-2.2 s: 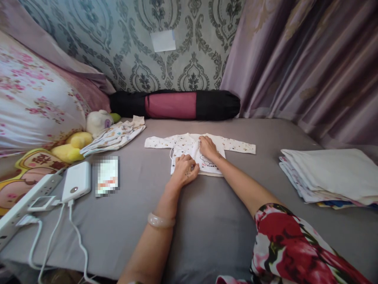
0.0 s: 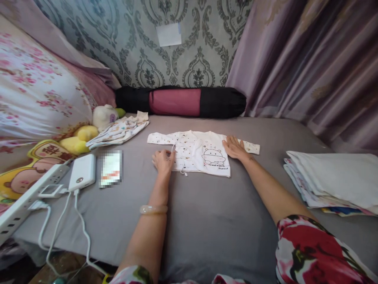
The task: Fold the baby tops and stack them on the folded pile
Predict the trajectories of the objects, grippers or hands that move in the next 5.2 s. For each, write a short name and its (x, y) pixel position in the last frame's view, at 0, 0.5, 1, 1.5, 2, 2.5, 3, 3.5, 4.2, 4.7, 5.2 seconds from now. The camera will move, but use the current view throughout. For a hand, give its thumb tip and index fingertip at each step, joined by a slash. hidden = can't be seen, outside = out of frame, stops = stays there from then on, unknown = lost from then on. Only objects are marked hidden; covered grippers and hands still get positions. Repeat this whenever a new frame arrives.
left hand: (174, 151)/(171, 154) (168, 149)/(170, 149) (175, 151)/(177, 150) (176, 155)/(173, 159) (179, 161)/(171, 166) (177, 167)/(169, 169) (194, 153)/(194, 151) (217, 145)/(220, 141) (219, 148)/(219, 141) (160, 160)/(159, 157) (107, 177)/(110, 169)
right hand: (223, 140)/(226, 137) (228, 134)/(227, 136) (190, 141)/(191, 134) (177, 152)/(175, 144) (199, 147)/(199, 140) (201, 158)/(204, 149) (200, 159)/(202, 150) (247, 144)/(248, 141) (254, 145)/(256, 144) (254, 142)/(257, 142) (255, 141)/(260, 143)

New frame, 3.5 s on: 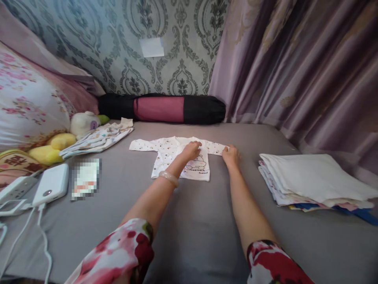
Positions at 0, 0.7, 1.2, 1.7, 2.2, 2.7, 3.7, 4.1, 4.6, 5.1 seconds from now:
left hand: (199, 150)/(201, 146) (201, 152)/(202, 146) (139, 167)/(140, 164) (79, 188)/(85, 179) (90, 176)/(96, 170) (183, 147)/(189, 145) (209, 156)/(206, 143) (191, 151)/(186, 142) (174, 158)/(170, 152) (165, 160)/(169, 153)
right hand: (226, 148)/(228, 145) (233, 148)/(236, 148) stops

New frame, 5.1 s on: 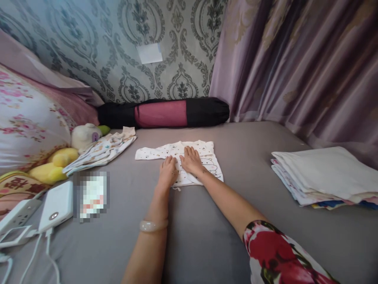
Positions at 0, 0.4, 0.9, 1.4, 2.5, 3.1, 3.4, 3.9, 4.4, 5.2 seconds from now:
left hand: (173, 167)/(177, 159) (174, 165)/(178, 157) (178, 163)/(181, 157) (193, 170)/(188, 159) (183, 163)/(183, 157) (165, 160)/(168, 155) (149, 158)/(149, 155) (124, 163)/(130, 158) (125, 156)/(133, 151) (125, 155)/(132, 154)
right hand: (180, 156)/(185, 148) (183, 152)/(184, 145) (184, 151)/(185, 145) (196, 150)/(203, 143) (202, 148)/(208, 142) (175, 150)/(178, 144) (172, 148)/(174, 146) (141, 163)/(140, 162) (143, 162)/(136, 160) (149, 155)/(152, 149)

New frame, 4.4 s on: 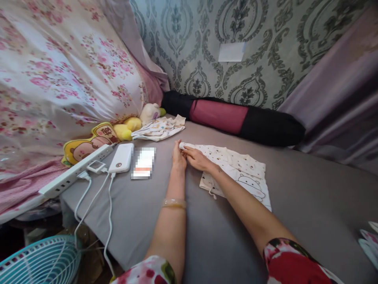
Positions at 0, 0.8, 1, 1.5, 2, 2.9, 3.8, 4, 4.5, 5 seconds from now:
left hand: (176, 142)/(182, 140) (176, 141)/(182, 142) (176, 141)/(183, 142) (178, 137)/(186, 137) (190, 131)/(197, 131) (245, 165)/(245, 159) (216, 165)/(221, 161) (224, 164)/(228, 160) (223, 167)/(221, 160) (217, 165)/(215, 158)
right hand: (189, 154)/(182, 149) (193, 149)/(196, 145) (191, 148)/(193, 143) (211, 153)/(210, 151) (206, 157)/(210, 146) (247, 152)/(235, 154) (246, 163)/(247, 157) (232, 161)/(233, 153) (227, 164)/(226, 157) (218, 154)/(216, 150)

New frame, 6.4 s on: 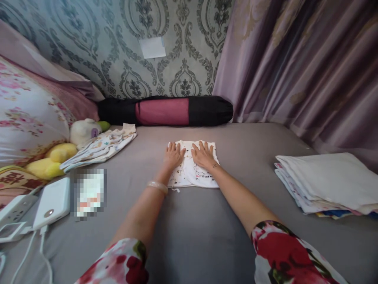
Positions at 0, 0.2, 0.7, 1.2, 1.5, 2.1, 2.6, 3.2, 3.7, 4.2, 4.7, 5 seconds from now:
right hand: (193, 151)/(193, 144) (192, 150)/(193, 144) (191, 156)/(188, 148) (193, 162)/(191, 153) (193, 172)/(190, 162) (198, 178)/(193, 167) (201, 187)/(194, 175) (221, 189)/(213, 183) (224, 189)/(215, 188) (223, 189)/(214, 187) (225, 185)/(213, 182) (225, 182)/(213, 177)

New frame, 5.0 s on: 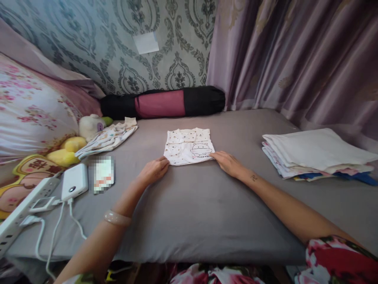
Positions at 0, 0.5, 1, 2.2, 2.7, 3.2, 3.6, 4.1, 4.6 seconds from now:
white patterned baby top: (189, 147) (189, 146) (189, 146) (189, 136) stops
left hand: (169, 165)/(171, 167) (168, 160)/(169, 164) (168, 158)/(168, 159) (171, 130)/(172, 130) (171, 132)/(170, 134) (174, 130)/(173, 130) (185, 136)/(186, 133) (184, 135)/(182, 132) (177, 136)/(176, 132)
right hand: (218, 159)/(207, 156) (212, 163)/(208, 161) (215, 157)/(209, 157) (206, 127)/(207, 128) (208, 130)/(210, 128) (203, 127)/(204, 128) (187, 137)/(186, 132) (190, 136)/(190, 131) (199, 134)/(201, 129)

